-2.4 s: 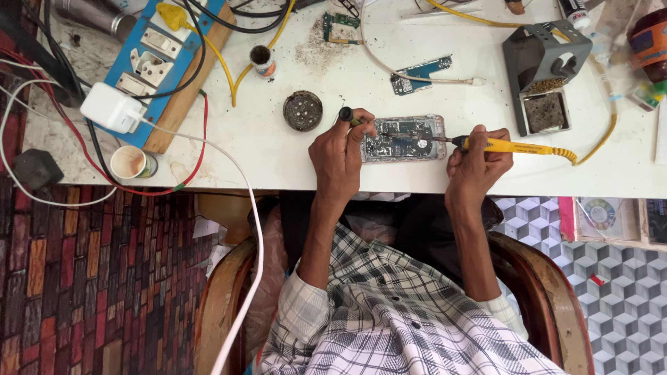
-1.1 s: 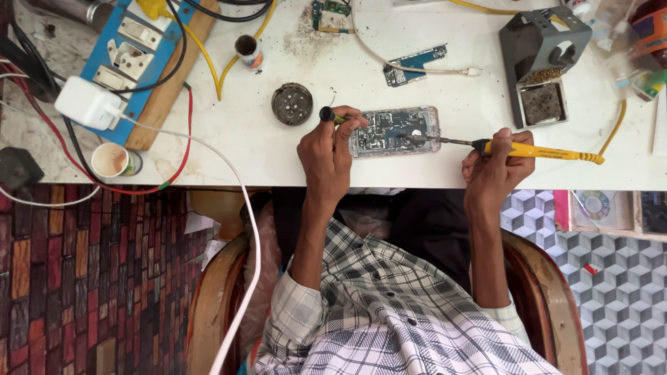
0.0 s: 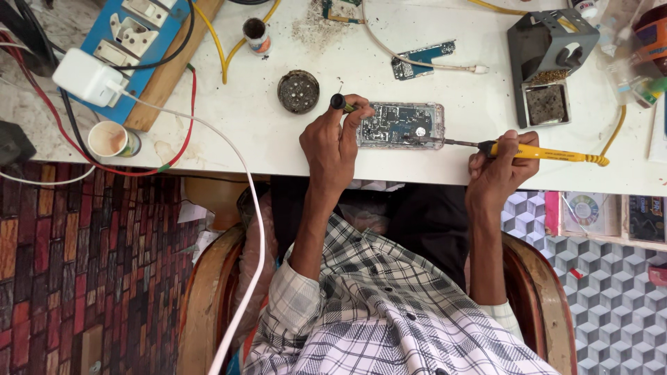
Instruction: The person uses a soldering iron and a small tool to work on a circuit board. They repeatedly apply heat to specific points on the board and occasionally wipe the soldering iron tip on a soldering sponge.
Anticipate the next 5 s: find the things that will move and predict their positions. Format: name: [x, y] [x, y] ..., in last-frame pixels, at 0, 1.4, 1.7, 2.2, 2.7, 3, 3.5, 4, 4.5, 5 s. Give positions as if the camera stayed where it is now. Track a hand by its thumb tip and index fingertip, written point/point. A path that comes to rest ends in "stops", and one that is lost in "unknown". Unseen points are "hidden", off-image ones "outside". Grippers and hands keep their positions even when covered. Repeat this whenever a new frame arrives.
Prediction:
yellow soldering iron: [511, 150] [515, 145] [516, 137] [522, 142] [525, 144] [532, 142] [533, 142] [539, 129] [525, 150] [527, 157]
small black and green screwdriver: [348, 107] [358, 97] [356, 103] [366, 76] [379, 84] [372, 85] [377, 85] [381, 93] stops
left hand: [361, 105]/[365, 102] [365, 103]/[371, 83] [368, 106]/[370, 90] [376, 77]/[385, 63] [387, 89]/[393, 73] [376, 94]/[386, 73] [381, 95]/[388, 79] [383, 97]/[390, 84] stops
right hand: [514, 128]/[509, 149] [531, 145]/[515, 134] [524, 132]/[512, 128] [530, 131]/[520, 136] [537, 135]/[521, 135] [563, 147]/[532, 129] [546, 133]/[526, 134] [553, 125]/[536, 128] [541, 132]/[522, 146] [545, 137]/[530, 151]

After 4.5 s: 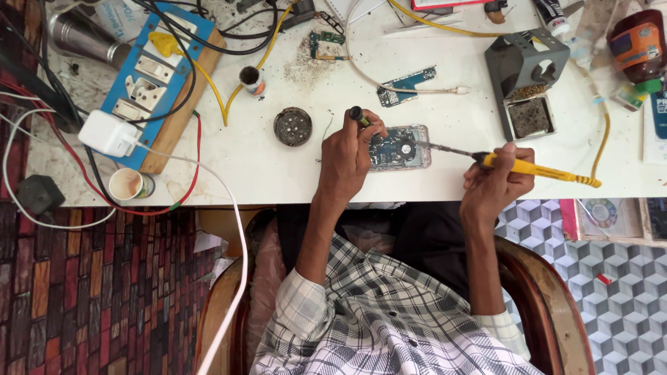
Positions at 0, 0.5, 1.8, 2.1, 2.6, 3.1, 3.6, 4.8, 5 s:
right hand: [513, 145]/[501, 159] [519, 149]/[509, 163] [499, 147]/[496, 163] [498, 149]/[493, 164] stops

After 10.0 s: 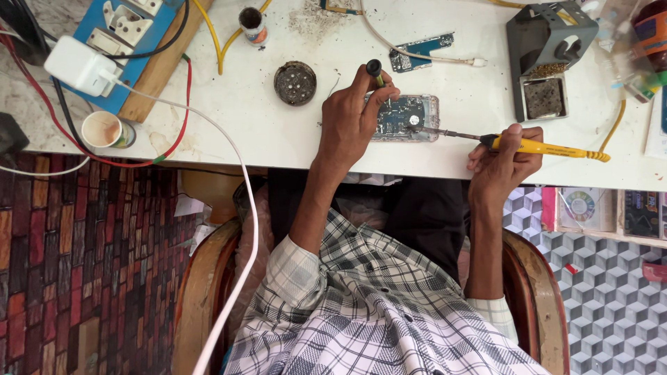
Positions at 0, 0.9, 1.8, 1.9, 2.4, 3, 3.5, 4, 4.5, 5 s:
yellow soldering iron: [510, 144] [507, 144] [515, 122] [515, 117] [523, 127] [516, 127] [512, 126] stops
left hand: [389, 90]/[384, 81] [390, 86]/[386, 77] [392, 85]/[388, 79] [389, 84]/[390, 77] [385, 79]/[388, 75] stops
right hand: [519, 125]/[509, 140] [515, 124]/[506, 140] [534, 108]/[518, 114] [531, 115]/[515, 108] [550, 119]/[524, 124] [532, 108]/[525, 110] [526, 108]/[515, 117] [519, 110]/[512, 118] stops

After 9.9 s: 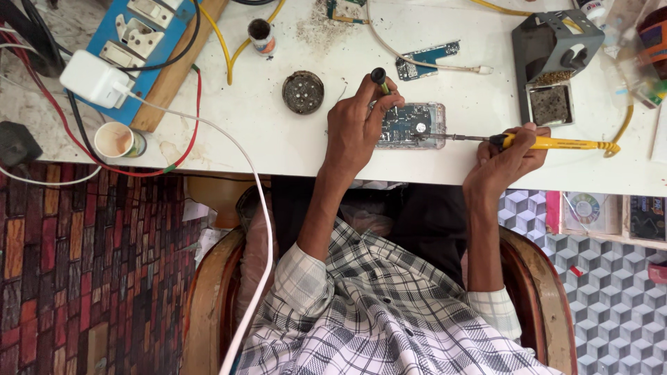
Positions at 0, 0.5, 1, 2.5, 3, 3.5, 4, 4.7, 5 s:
right hand: [533, 127]/[528, 132] [529, 127]/[524, 133] [530, 125]/[527, 131] [524, 123]/[516, 133] [532, 123]/[522, 131] [532, 123]/[515, 133] stops

